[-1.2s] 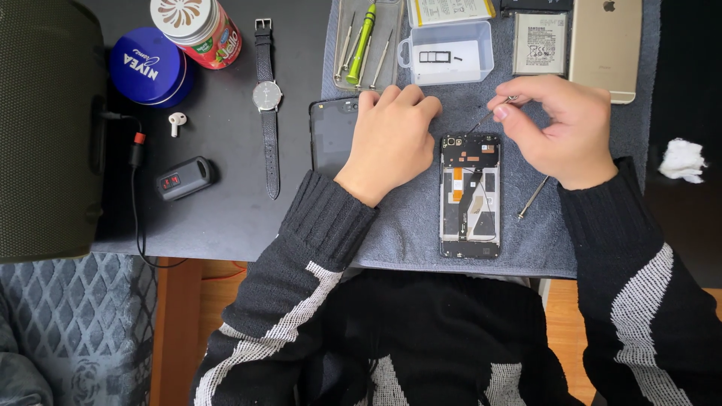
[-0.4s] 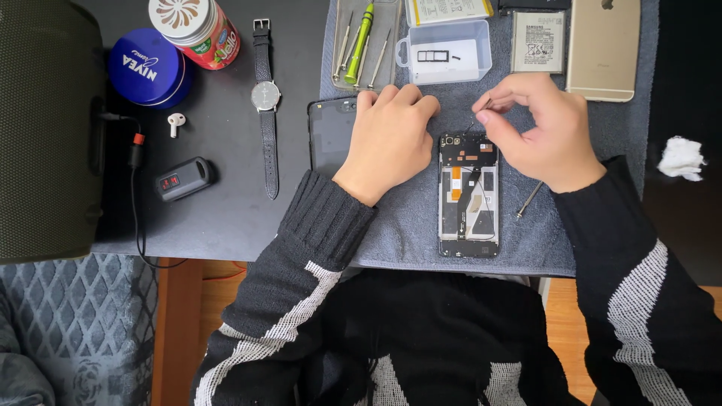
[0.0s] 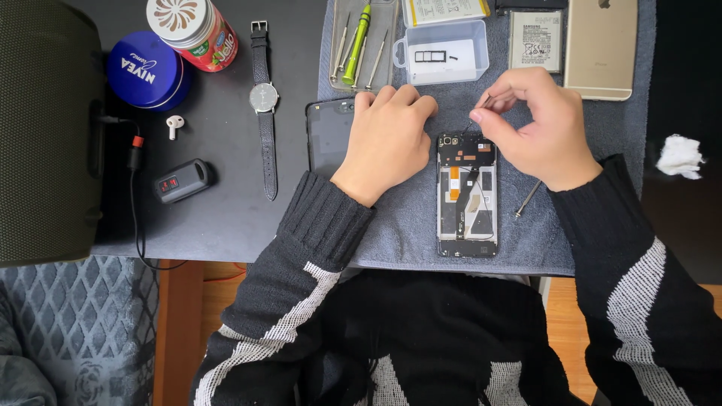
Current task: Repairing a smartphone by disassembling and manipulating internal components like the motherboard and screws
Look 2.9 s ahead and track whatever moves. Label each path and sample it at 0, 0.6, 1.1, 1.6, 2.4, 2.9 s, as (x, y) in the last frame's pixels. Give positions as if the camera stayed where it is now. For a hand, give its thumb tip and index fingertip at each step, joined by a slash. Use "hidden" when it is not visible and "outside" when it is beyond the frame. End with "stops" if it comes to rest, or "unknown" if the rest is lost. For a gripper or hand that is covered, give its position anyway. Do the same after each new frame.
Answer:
small silver precision screwdriver: (476, 116) (475, 117) (476, 117) (475, 117) (507, 89) (505, 111)
left hand: (415, 130)/(428, 117) (415, 130)/(428, 117) (414, 130)/(427, 117) (413, 131)/(426, 117) (414, 130)/(425, 119) (461, 177)/(458, 133)
right hand: (477, 110)/(492, 96) (477, 111)/(493, 93) (476, 112)/(491, 93) (480, 108)/(492, 96) (520, 73)/(538, 35) (557, 101)/(556, 86)

